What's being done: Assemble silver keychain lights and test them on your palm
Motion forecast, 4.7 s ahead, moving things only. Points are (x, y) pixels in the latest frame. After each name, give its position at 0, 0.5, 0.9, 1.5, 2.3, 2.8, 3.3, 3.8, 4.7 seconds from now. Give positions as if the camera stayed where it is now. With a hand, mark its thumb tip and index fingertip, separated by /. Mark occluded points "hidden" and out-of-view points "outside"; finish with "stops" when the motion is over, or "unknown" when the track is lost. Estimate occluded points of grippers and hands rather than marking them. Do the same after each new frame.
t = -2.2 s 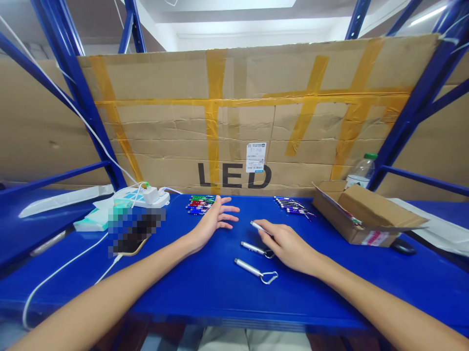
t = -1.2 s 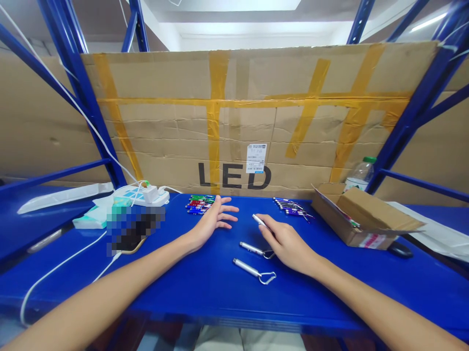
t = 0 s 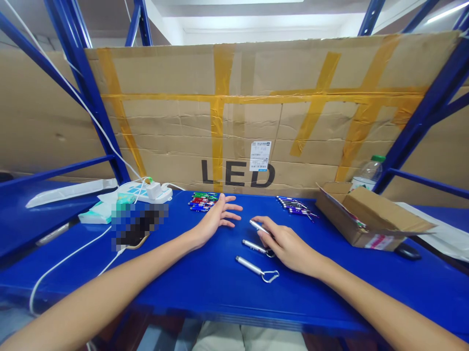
silver keychain light: (259, 227) (255, 237) (257, 242) (246, 242) (199, 220) (201, 213) (199, 212) stops
silver keychain light: (255, 247) (255, 247) (255, 247) (245, 246) (198, 222) (200, 215) (198, 214) stops
silver keychain light: (251, 266) (251, 266) (254, 268) (244, 250) (197, 224) (199, 218) (196, 217) stops
left hand: (225, 190)/(237, 197) (243, 208)/(247, 213) (252, 269)/(260, 233) (246, 252)/(249, 246) (189, 219)/(195, 218) (192, 212)/(195, 212) (216, 212)/(219, 205) (239, 229)/(244, 219) (242, 236)/(249, 225)
right hand: (258, 230)/(251, 224) (257, 238)/(259, 239) (267, 220)/(262, 226) (270, 215)/(267, 220) (265, 221)/(264, 225) (269, 218)/(268, 223) (302, 204)/(300, 195) (298, 214)/(296, 207) (273, 211)/(277, 198)

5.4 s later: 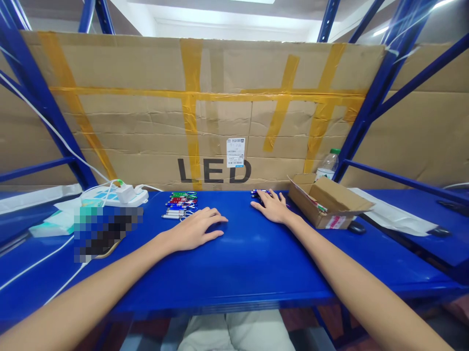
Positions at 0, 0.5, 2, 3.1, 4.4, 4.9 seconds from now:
bunch of purple keychain lights: hidden hidden (268, 203) (247, 228) (243, 229) (243, 229)
black keychain light: hidden hidden hidden (243, 211) (246, 212) (258, 203)
right hand: (250, 201)/(255, 192) (247, 204)/(251, 191) (276, 214)/(270, 211) (260, 232)/(255, 217) (254, 214)/(250, 212) (269, 202)/(267, 202)

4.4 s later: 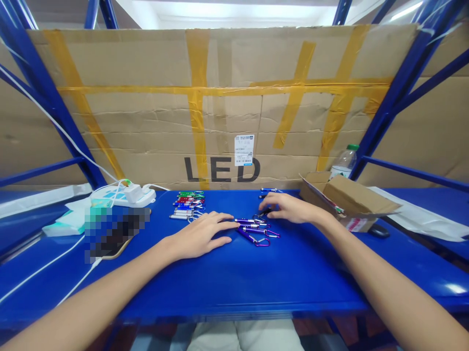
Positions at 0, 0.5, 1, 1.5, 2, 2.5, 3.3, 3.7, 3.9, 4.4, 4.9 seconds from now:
bunch of purple keychain lights: (255, 232) (255, 232) (255, 232) (248, 232) (245, 225) stops
purple keychain light: hidden hidden hidden hidden (241, 218) (241, 224) (231, 213) (234, 223) (231, 215) (229, 221) (227, 217)
black keychain light: (262, 215) (270, 203) (275, 202) stops
left hand: (231, 239)/(242, 226) (231, 239)/(240, 225) (230, 237)/(239, 224) (232, 241)/(238, 235) (226, 205)/(229, 206) (235, 227)/(235, 221) (228, 212)/(224, 218) (234, 220)/(230, 220) (231, 211)/(224, 213) (234, 224)/(233, 219) (231, 219)/(233, 217)
right hand: (265, 215)/(260, 212) (280, 201)/(277, 201) (267, 235)/(266, 223) (244, 237)/(251, 232) (241, 222)/(243, 219) (237, 232)/(237, 231) (242, 212)/(242, 214) (240, 215)/(242, 220) (239, 221)/(239, 219) (240, 221)/(245, 225) (240, 220)/(244, 216)

